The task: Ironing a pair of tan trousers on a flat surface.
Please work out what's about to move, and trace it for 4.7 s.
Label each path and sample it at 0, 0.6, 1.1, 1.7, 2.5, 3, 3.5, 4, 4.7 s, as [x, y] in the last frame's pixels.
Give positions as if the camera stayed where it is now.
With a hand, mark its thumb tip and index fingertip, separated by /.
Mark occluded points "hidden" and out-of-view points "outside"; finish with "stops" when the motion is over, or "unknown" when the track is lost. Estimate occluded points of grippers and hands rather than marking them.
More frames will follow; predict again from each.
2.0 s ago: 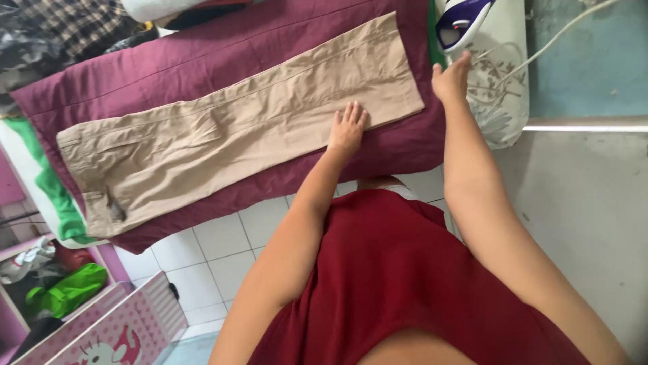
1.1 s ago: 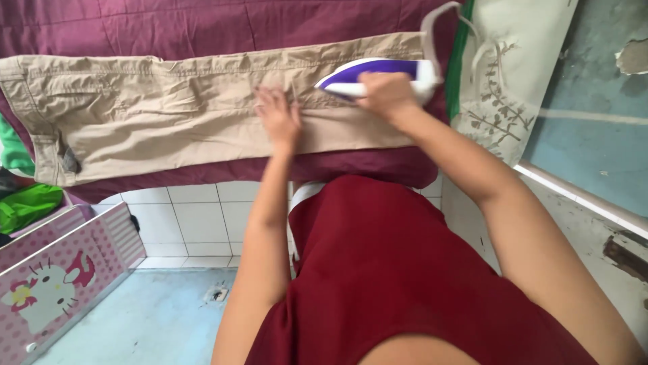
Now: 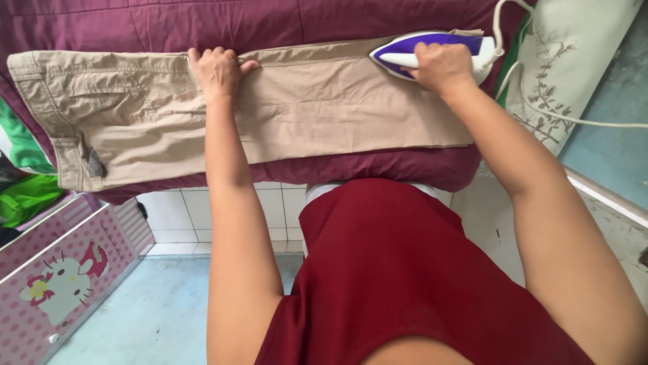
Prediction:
purple and white iron: [433, 56] [451, 63] [431, 81] [435, 76] [358, 71] [393, 70] [426, 70] [380, 112] [470, 133]
tan trousers: [243, 109] [240, 114] [218, 112] [225, 107] [226, 95] [256, 93] [271, 94] [268, 95] [286, 108]
left hand: [259, 63]/[231, 61] [73, 73]/[73, 79] outside [37, 137]/[6, 162] [227, 43]/[205, 37] [227, 38]/[204, 38] [202, 76]/[158, 82] [193, 133]/[205, 140] [157, 150]/[165, 148]
right hand: [402, 68]/[425, 58] [432, 84]/[453, 80] [421, 96]/[440, 95] [440, 83]/[453, 70] [340, 83]/[355, 86] unknown

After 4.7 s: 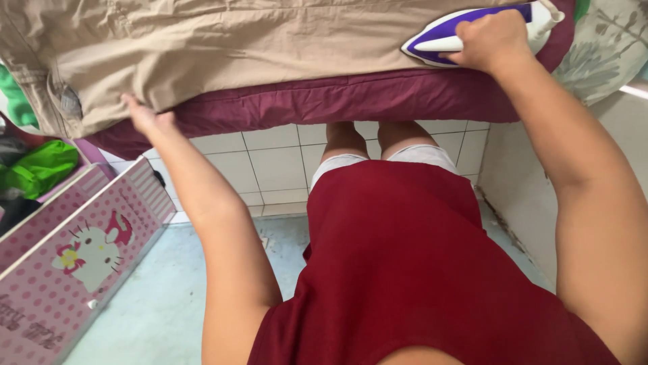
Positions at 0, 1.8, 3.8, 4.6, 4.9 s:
purple and white iron: [478, 34] outside hidden [443, 37] [447, 39]
tan trousers: [263, 35] [247, 19] [247, 19] [242, 50] [245, 56]
left hand: [123, 93]/[136, 93] outside outside [173, 75]/[185, 85] [170, 75]/[179, 83]
right hand: [443, 60]/[468, 45] outside unknown

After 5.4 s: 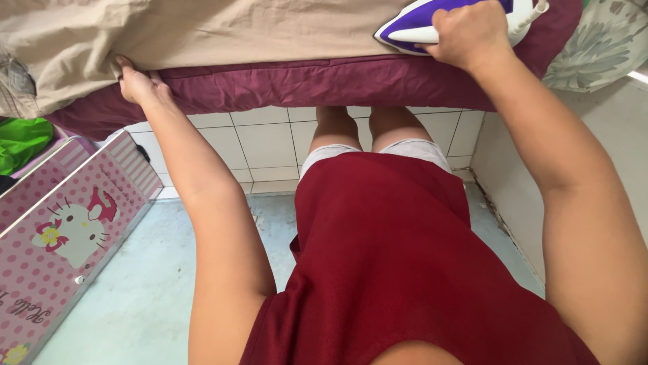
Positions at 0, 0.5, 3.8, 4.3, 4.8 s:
purple and white iron: [452, 22] [392, 32] outside outside outside
tan trousers: [238, 26] [235, 27] outside stops
right hand: [425, 43]/[451, 34] [366, 58]/[381, 43] outside unknown

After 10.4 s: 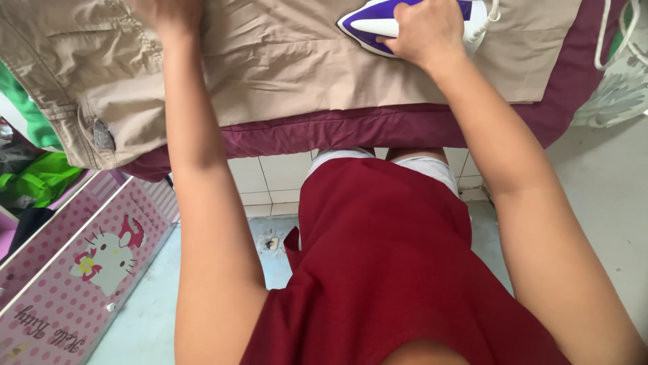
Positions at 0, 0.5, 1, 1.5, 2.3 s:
purple and white iron: [411, 22] [412, 18] [386, 85] [449, 94] [547, 91]
tan trousers: [268, 56] [276, 50] [282, 58] [298, 81] [301, 88]
left hand: outside [130, 114]/[147, 134] [123, 123]/[150, 133] [244, 109]/[249, 111] [239, 112]/[240, 119]
right hand: [381, 37]/[401, 20] [384, 32]/[401, 8] [362, 105]/[373, 91] [425, 114]/[436, 98] [513, 106]/[545, 99]

